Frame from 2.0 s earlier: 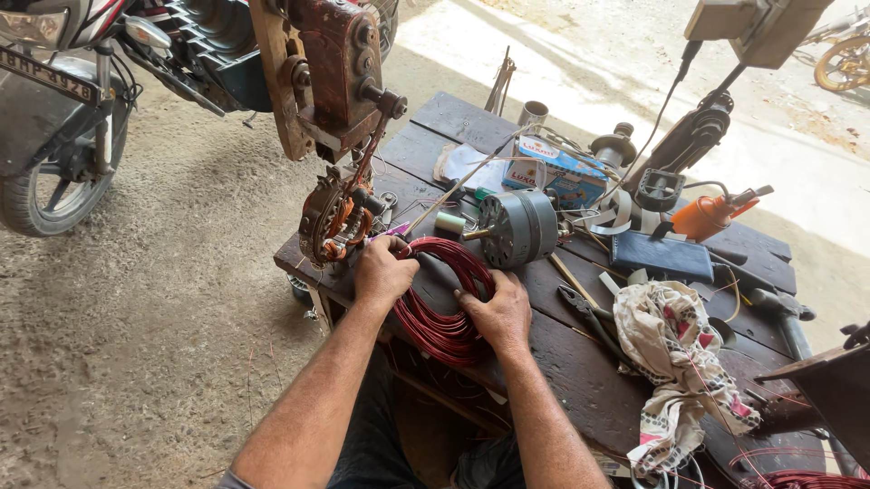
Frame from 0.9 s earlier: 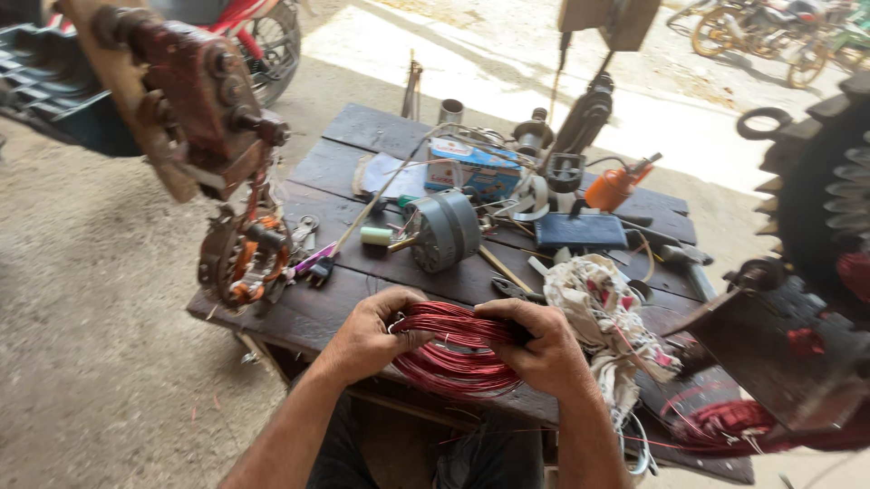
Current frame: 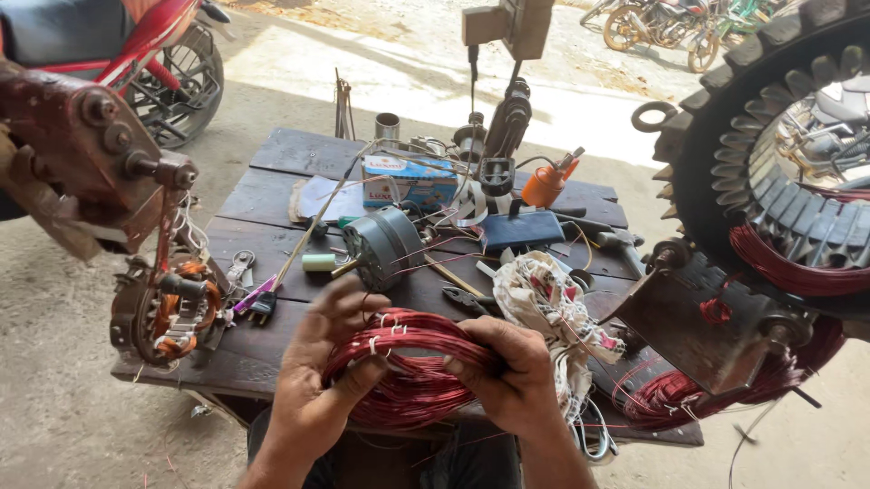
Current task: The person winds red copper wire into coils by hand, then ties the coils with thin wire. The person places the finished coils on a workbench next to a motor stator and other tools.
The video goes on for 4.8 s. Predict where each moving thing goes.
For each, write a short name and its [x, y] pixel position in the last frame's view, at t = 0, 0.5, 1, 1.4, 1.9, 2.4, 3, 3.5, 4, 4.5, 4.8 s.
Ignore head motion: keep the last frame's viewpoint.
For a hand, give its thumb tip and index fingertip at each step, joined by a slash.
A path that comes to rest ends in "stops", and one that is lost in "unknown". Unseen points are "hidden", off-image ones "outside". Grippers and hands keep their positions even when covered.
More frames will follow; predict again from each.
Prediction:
coil of red copper wire: [408, 368] [389, 356] [373, 116] [293, 113] [298, 174] [298, 183] stops
left hand: [377, 361]/[355, 288] [283, 321]/[311, 321] [305, 330]/[295, 315] [297, 340]/[285, 321] [302, 345]/[289, 325] [291, 345]/[280, 331] [245, 381]/[240, 361] outside outside outside [269, 407]/[272, 409]
right hand: [450, 358]/[455, 330] [413, 371]/[407, 354] [383, 127]/[378, 124] [271, 76]/[266, 79] [252, 156]/[269, 153] [268, 241]/[280, 221] [406, 428]/[406, 411] outside/[288, 483] [533, 377]/[531, 378] [416, 376]/[422, 362] [424, 381]/[433, 367]

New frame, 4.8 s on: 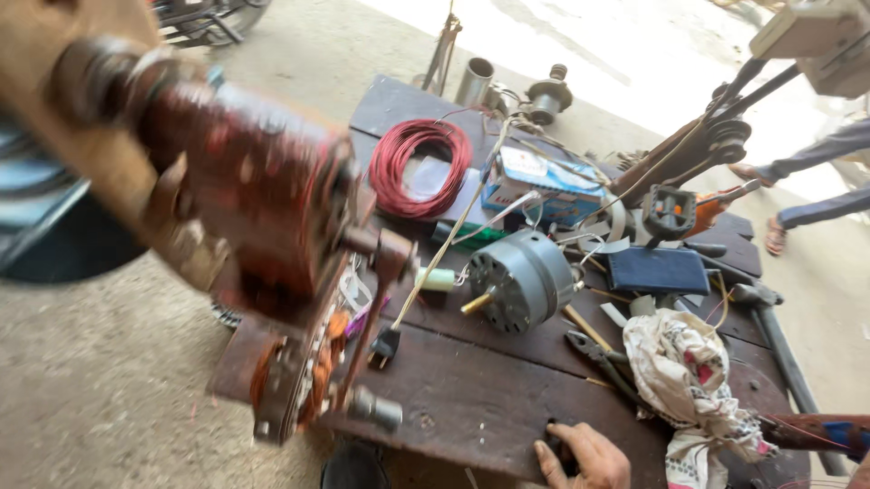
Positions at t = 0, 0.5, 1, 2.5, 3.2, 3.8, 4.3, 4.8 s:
white patterned cloth rag: [687, 384] [687, 384] [687, 384] [721, 423] [721, 349] [671, 352] [671, 352] [623, 290]
left hand: [350, 414]/[349, 411] [359, 466]/[355, 457] outside outside/[848, 437] [868, 416]/outside outside outside [726, 413]/[779, 362]
right hand: [541, 442]/[554, 430] [548, 449]/[561, 444] outside outside outside outside outside outside

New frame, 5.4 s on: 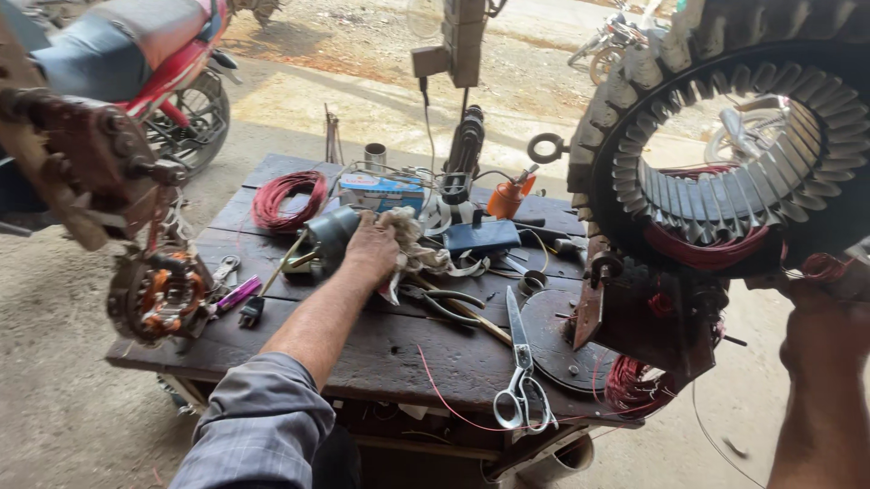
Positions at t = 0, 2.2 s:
small grey electric motor: [334, 238] outside
left hand: [401, 251]/[396, 240] outside
right hand: [785, 253]/[815, 231] [468, 355]/[472, 332]

